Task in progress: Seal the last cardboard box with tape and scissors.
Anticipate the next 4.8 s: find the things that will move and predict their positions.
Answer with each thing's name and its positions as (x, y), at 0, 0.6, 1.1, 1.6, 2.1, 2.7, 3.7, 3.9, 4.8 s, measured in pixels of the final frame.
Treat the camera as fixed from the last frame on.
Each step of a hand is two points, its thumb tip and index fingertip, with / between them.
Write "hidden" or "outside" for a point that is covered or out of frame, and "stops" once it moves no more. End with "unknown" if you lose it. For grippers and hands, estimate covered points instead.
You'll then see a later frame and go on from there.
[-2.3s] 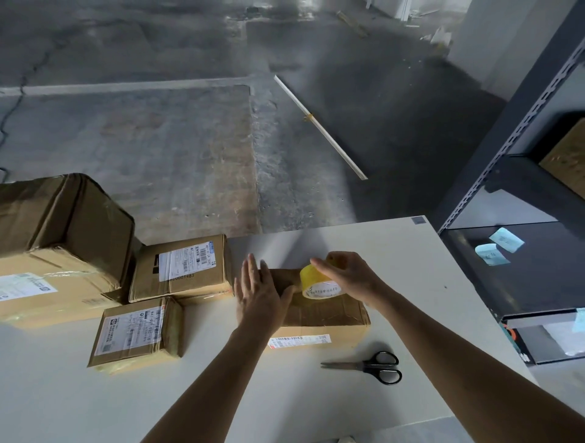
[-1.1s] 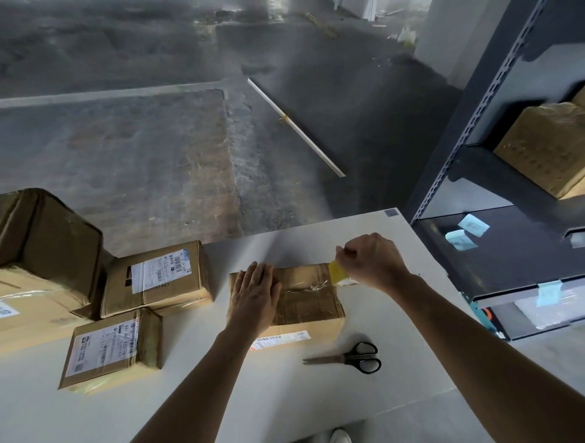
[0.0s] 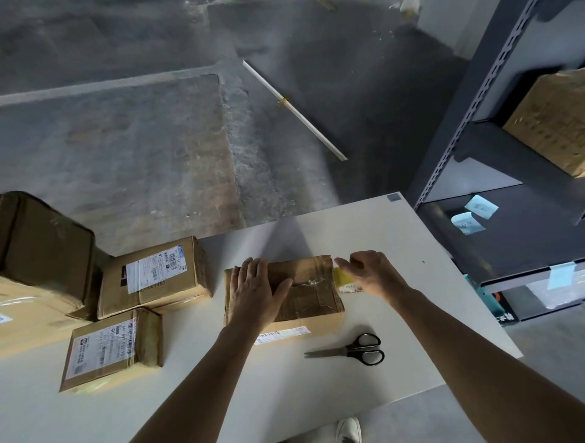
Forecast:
rectangular cardboard box with red-marked white label: (289, 300) (291, 297) (292, 295) (294, 294) (292, 297) (283, 323) stops
yellow tape roll: (346, 279) (343, 283) (347, 281) (354, 279) (362, 277) (344, 278) stops
left hand: (288, 277)/(267, 260) (319, 275)/(285, 261) (328, 271)/(288, 256) (340, 262)/(315, 256) (332, 270)/(311, 259) (326, 258)/(319, 250) (342, 270)/(348, 274) (340, 269)/(343, 270) (337, 267)/(341, 267)
right hand: (337, 261)/(355, 276) (335, 263)/(353, 280) (338, 256)/(356, 276) (362, 260)/(345, 271) (351, 271)/(373, 264) (327, 274)/(356, 265) (330, 277)/(356, 253) (340, 278)/(363, 254) (365, 351)/(351, 332)

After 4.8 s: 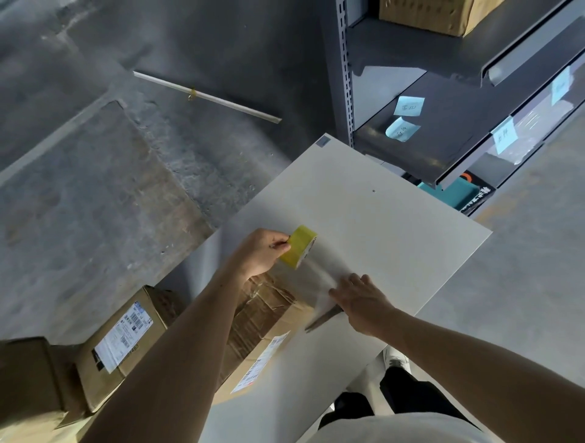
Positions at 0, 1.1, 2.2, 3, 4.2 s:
yellow tape roll: (299, 248) (297, 247) (298, 244) (296, 245) (303, 229)
black-handled scissors: (333, 312) (331, 308) (307, 286) (304, 285) (340, 268)
left hand: (286, 245)/(293, 242) (284, 244)/(289, 239) (286, 244)/(289, 236) (283, 245)/(287, 237) (293, 234)/(295, 227)
right hand: (353, 304)/(335, 293) (346, 329)/(326, 315) (298, 295)/(313, 299) (296, 295)/(308, 296) (350, 279)/(350, 264)

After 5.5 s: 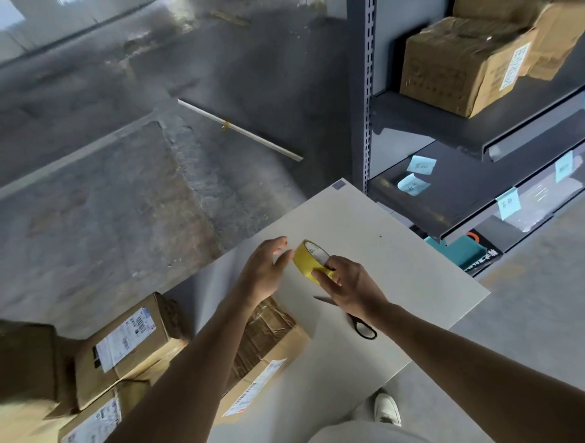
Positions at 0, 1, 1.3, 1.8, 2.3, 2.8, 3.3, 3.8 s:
yellow tape roll: (314, 261) (295, 272) (297, 279) (302, 280) (310, 284) (317, 271) (334, 262) (346, 259)
left hand: (289, 250)/(287, 239) (277, 247)/(275, 250) (281, 251)/(279, 252) (284, 251)/(284, 254) (294, 266)/(296, 254) (326, 271)/(313, 269) (342, 272)/(335, 275) (344, 274)/(350, 271)
right hand: (315, 273)/(326, 275) (292, 258)/(302, 262) (289, 265)/(288, 259) (294, 261)/(290, 259) (307, 259)/(303, 263) (330, 257)/(323, 255) (361, 265)/(363, 274) (375, 266)/(372, 270)

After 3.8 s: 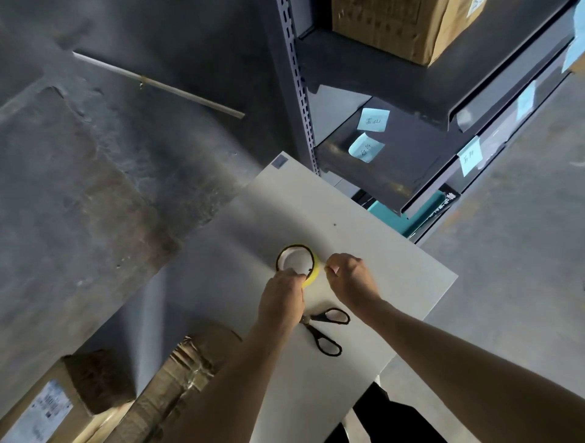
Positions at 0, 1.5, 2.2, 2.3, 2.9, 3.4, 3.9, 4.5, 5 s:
rectangular cardboard box with red-marked white label: (181, 393) (183, 440) (182, 429) (183, 430) (182, 428) (184, 426) (173, 440) (176, 432) (167, 436)
left hand: (296, 285)/(304, 277) (182, 349)/(186, 343) (176, 357)/(188, 343) (177, 360)/(189, 346) (189, 375)/(183, 358) (160, 370)/(175, 351) (142, 424)/(104, 409) outside (131, 439)/(94, 437)
right hand: (332, 267)/(329, 271) (194, 376)/(184, 357) (184, 366)/(210, 354) (187, 357)/(210, 354) (176, 380)/(205, 363) (193, 354)/(216, 358) (158, 416)/(210, 355) (189, 366)/(216, 355) outside/(173, 336)

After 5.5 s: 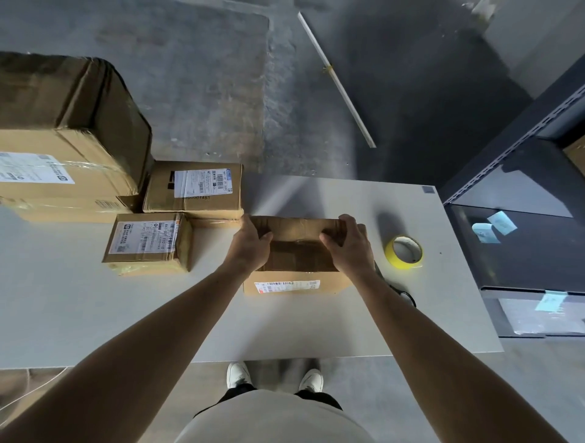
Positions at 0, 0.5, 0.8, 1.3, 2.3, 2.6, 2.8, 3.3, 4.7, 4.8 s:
rectangular cardboard box with red-marked white label: (297, 255) (301, 254) (302, 256) (304, 252) (302, 252) (308, 241) (315, 240) (308, 254) (315, 237) (315, 239)
left hand: (270, 233)/(257, 221) (262, 224)/(247, 220) (302, 240)/(241, 220) (316, 239)/(245, 210) (269, 228)/(256, 225) (279, 221)/(258, 209) (281, 206)/(272, 221) (266, 254)/(260, 248) (283, 205)/(270, 217) (279, 207)/(271, 216)
right hand: (321, 234)/(338, 219) (344, 227)/(352, 222) (323, 240)/(341, 242) (318, 237)/(345, 244) (353, 235)/(348, 248) (374, 226)/(361, 239) (368, 224)/(367, 242) (355, 263)/(352, 252) (376, 212)/(369, 241) (373, 217)/(368, 244)

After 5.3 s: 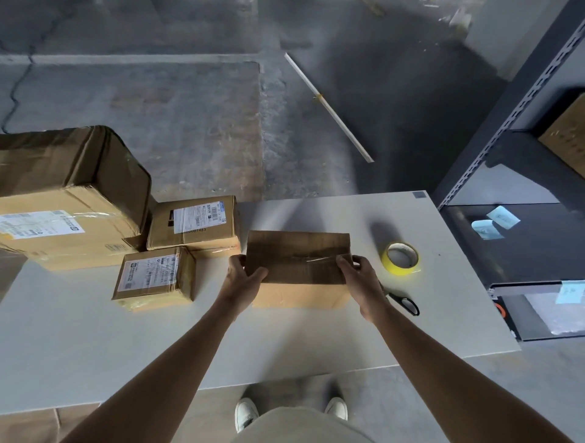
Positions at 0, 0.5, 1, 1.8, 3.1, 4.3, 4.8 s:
rectangular cardboard box with red-marked white label: (299, 268) (298, 268) (298, 269) (300, 269) (298, 282) stops
left hand: (265, 266)/(249, 257) (266, 267)/(250, 254) (287, 260)/(246, 252) (252, 233)/(252, 252) (281, 270)/(253, 264) (267, 255)/(253, 258) (264, 254)/(253, 256)
right hand: (340, 256)/(343, 257) (329, 253)/(339, 256) (338, 249)/(339, 262) (353, 241)/(341, 259) (315, 264)/(345, 249) (306, 244)/(317, 232) (301, 256)/(307, 232)

